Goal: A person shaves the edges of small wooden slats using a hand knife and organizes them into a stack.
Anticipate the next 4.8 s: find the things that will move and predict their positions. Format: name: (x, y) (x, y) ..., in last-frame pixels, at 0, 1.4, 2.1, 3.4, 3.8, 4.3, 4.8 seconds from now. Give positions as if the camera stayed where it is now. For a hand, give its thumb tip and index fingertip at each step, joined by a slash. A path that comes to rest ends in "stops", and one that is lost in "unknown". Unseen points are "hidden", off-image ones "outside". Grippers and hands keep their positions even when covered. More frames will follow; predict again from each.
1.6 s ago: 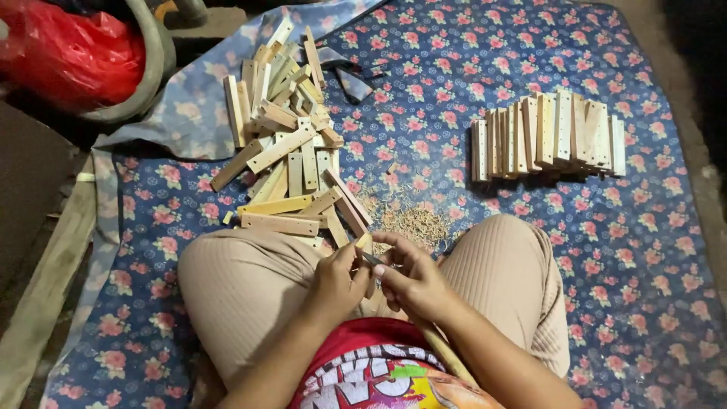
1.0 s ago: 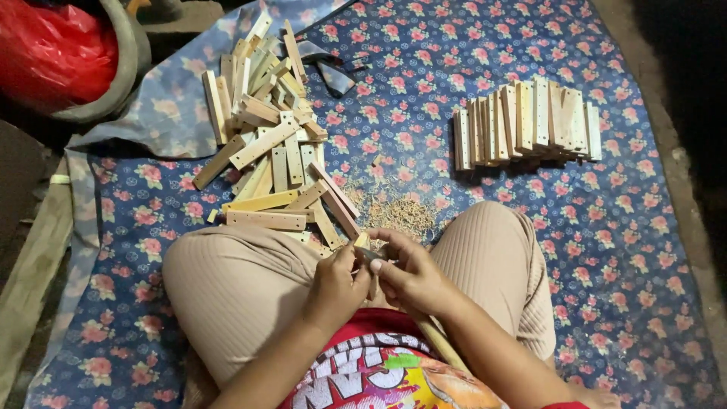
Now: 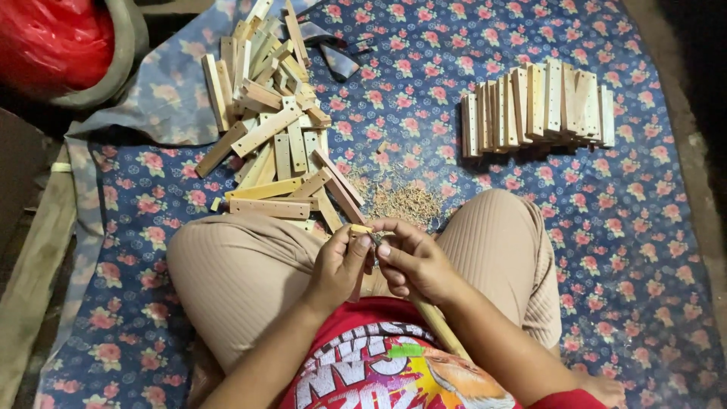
knife with long wooden handle: (426, 310) (431, 316) (430, 312) (449, 307) (440, 309) (439, 305) (434, 312)
yellowish wooden slat: (358, 257) (363, 258) (364, 259) (374, 238) (374, 235) (366, 243) (363, 246)
left hand: (366, 231)/(375, 244) (377, 252)/(364, 237) (365, 236)/(379, 243) (382, 234)/(380, 247) (379, 239)/(374, 249) (372, 225)/(383, 240) (371, 229)/(375, 257)
right hand: (382, 247)/(372, 225) (383, 258)/(373, 223) (389, 252)/(375, 222) (409, 225)/(399, 200) (391, 235)/(384, 202) (404, 233)/(390, 207) (391, 244)/(380, 217)

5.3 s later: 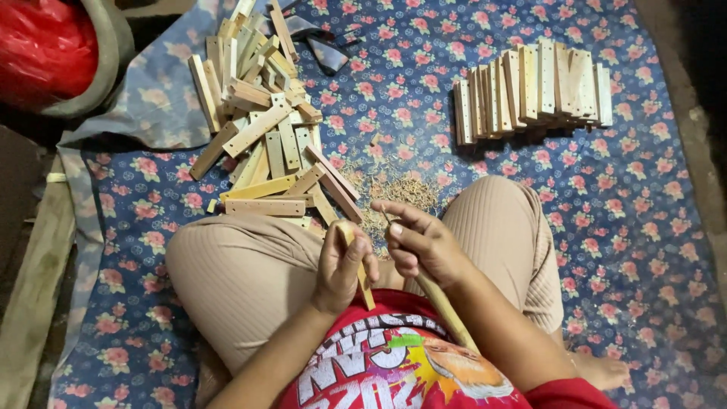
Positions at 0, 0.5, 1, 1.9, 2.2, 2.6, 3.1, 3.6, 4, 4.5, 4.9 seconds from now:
knife with long wooden handle: (434, 293) (430, 307) (425, 304) (424, 300) (445, 291) (434, 296) (469, 281) (529, 194) (538, 205) (480, 245) (480, 252)
yellowish wooden slat: (358, 266) (349, 253) (353, 252) (352, 251) (356, 263) (352, 265) (383, 197) (531, 84) (533, 77) stops
pale wooden slat: (315, 140) (315, 140) (315, 140) (315, 140) (315, 140) (315, 140) (315, 140) (315, 140) (315, 140) (335, 133) (363, 127)
left hand: (359, 237)/(366, 240) (344, 230)/(354, 219) (347, 232)/(360, 229) (359, 231)/(367, 245) (366, 249)/(372, 265) (358, 256)/(366, 272) (381, 214)/(381, 208) (529, 99)/(512, 91) (430, 107)/(417, 101) (343, 137)/(341, 141) (369, 140)/(358, 141)
right hand: (395, 229)/(380, 203) (378, 242)/(365, 210) (374, 239)/(359, 215) (379, 243)/(363, 219) (402, 216)/(390, 196) (384, 226)/(369, 211) (433, 203)/(422, 192) (547, 119)/(543, 115) (542, 135)/(533, 126) (455, 181)/(441, 171) (457, 186)/(448, 172)

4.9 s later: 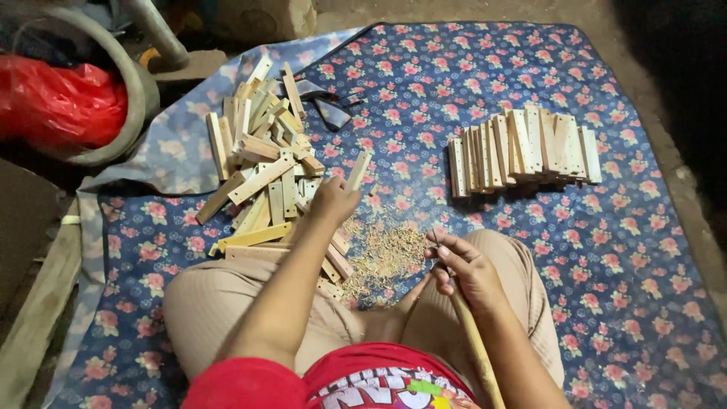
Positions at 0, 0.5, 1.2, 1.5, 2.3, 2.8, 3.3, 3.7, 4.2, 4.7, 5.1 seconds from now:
knife with long wooden handle: (466, 318) (418, 350) (408, 363) (408, 363) (413, 367) (410, 368) (415, 364) (411, 366) (433, 352) (410, 363) (433, 351)
pale wooden slat: (353, 182) (350, 314) (338, 296) (336, 299) (334, 313) (333, 321) (337, 311) (347, 312) (344, 321) (338, 319) (327, 316)
left hand: (358, 194)/(348, 195) (353, 295)/(359, 281) (343, 298)/(343, 288) (340, 301)/(345, 296) (340, 292)/(343, 297) (342, 294)/(342, 296) (338, 293)/(339, 281) (350, 297)/(346, 280) (338, 294)/(344, 282) (313, 286)/(325, 290) (280, 284)/(302, 300)
right hand: (442, 249)/(433, 233) (360, 278)/(348, 264) (352, 299)/(347, 267) (354, 298)/(346, 270) (360, 300)/(349, 282) (358, 305)/(346, 286) (367, 297)/(356, 269) (363, 300)/(352, 273) (384, 279)/(375, 262) (372, 295)/(362, 280) (385, 276)/(374, 266)

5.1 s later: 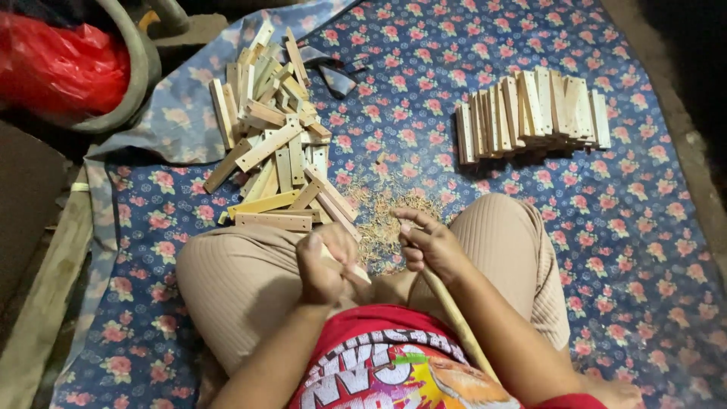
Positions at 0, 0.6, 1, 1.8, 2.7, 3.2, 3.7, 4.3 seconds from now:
knife with long wooden handle: (444, 301) (445, 304) (436, 307) (430, 307) (441, 312) (436, 316) (438, 310) (434, 311)
pale wooden slat: (344, 262) (372, 268) (375, 238) (364, 249) (371, 256) (371, 257) (369, 258) (363, 261)
left hand: (299, 229)/(321, 246) (381, 247)/(385, 253) (376, 246)/(381, 241) (367, 228)/(375, 236) (368, 241)/(373, 219) (373, 245)/(369, 230) (375, 242)/(374, 229) (366, 235)/(377, 237)
right hand: (398, 231)/(387, 222) (389, 221)/(384, 203) (387, 239)/(383, 207) (389, 242)/(378, 216) (400, 243)/(389, 215) (388, 252)/(375, 223) (394, 242)/(381, 219) (390, 246)/(380, 221)

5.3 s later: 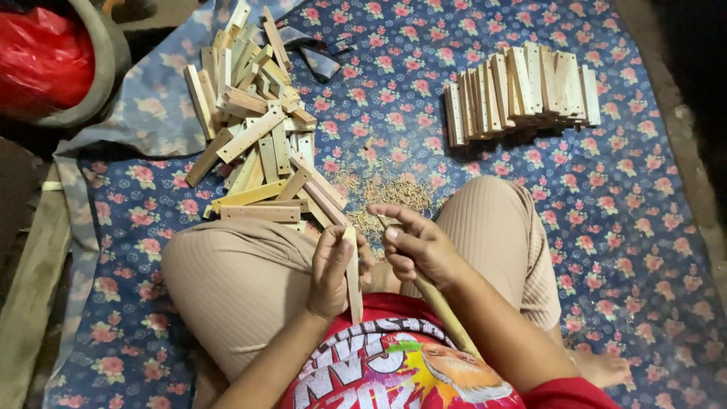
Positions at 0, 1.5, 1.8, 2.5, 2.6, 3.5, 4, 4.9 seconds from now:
knife with long wooden handle: (434, 298) (530, 185) (538, 184) (478, 274) (479, 284) (435, 302) (429, 303) (429, 309)
pale wooden slat: (353, 275) (519, 81) (535, 81) (535, 81) (535, 81) hidden hidden hidden
pinkish wooden slat: (325, 203) hidden hidden (346, 221) (339, 221) (333, 218) (355, 243) (353, 254)
left hand: (347, 240)/(352, 231) (526, 108)/(517, 105) (479, 104)/(462, 110) (343, 231)/(336, 227) (338, 220)/(339, 218) (347, 224)/(349, 208) (362, 249)/(362, 222) (362, 237)/(369, 248)
right hand: (391, 233)/(378, 208) (537, 116)/(545, 111) (540, 109)/(551, 104) (436, 221)/(423, 200) (439, 221)/(430, 204) (386, 235)/(375, 209) (378, 244)/(366, 221) (379, 247)/(364, 226)

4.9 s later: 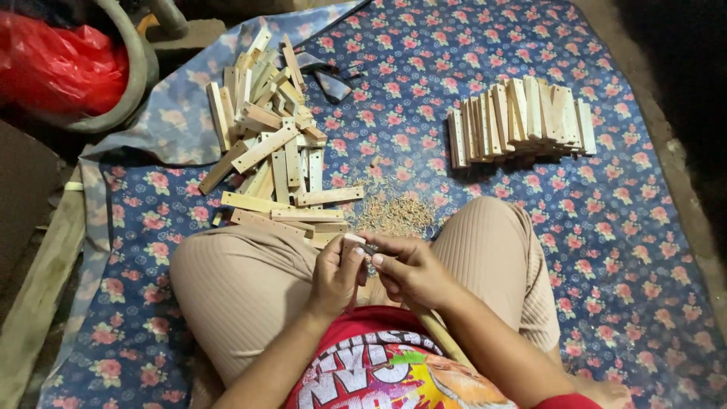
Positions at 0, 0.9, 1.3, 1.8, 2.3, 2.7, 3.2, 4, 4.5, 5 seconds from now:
knife with long wooden handle: (427, 320) (435, 309) (428, 322) (429, 324) (429, 321) (432, 312) (435, 317) (452, 309) (455, 304) (444, 310)
pinkish wooden slat: (353, 261) (358, 272) (361, 262) (360, 266) (362, 269) (364, 268) (358, 272) (349, 281) (370, 246) (369, 238)
left hand: (362, 246)/(369, 257) (364, 258)/(353, 250) (363, 251)/(367, 238) (354, 246)/(367, 242) (356, 243)/(367, 242) (364, 240)/(373, 242) (348, 234)/(367, 235) (357, 262)/(358, 282) (336, 249)/(360, 220) (374, 239)/(381, 218)
right hand: (378, 257)/(364, 235) (396, 244)/(387, 224) (382, 261)/(372, 230) (379, 260)/(365, 232) (380, 254)/(366, 227) (389, 248)/(377, 226) (390, 247)/(380, 223) (410, 233)/(403, 221) (405, 227)/(404, 215) (399, 233)/(392, 210)

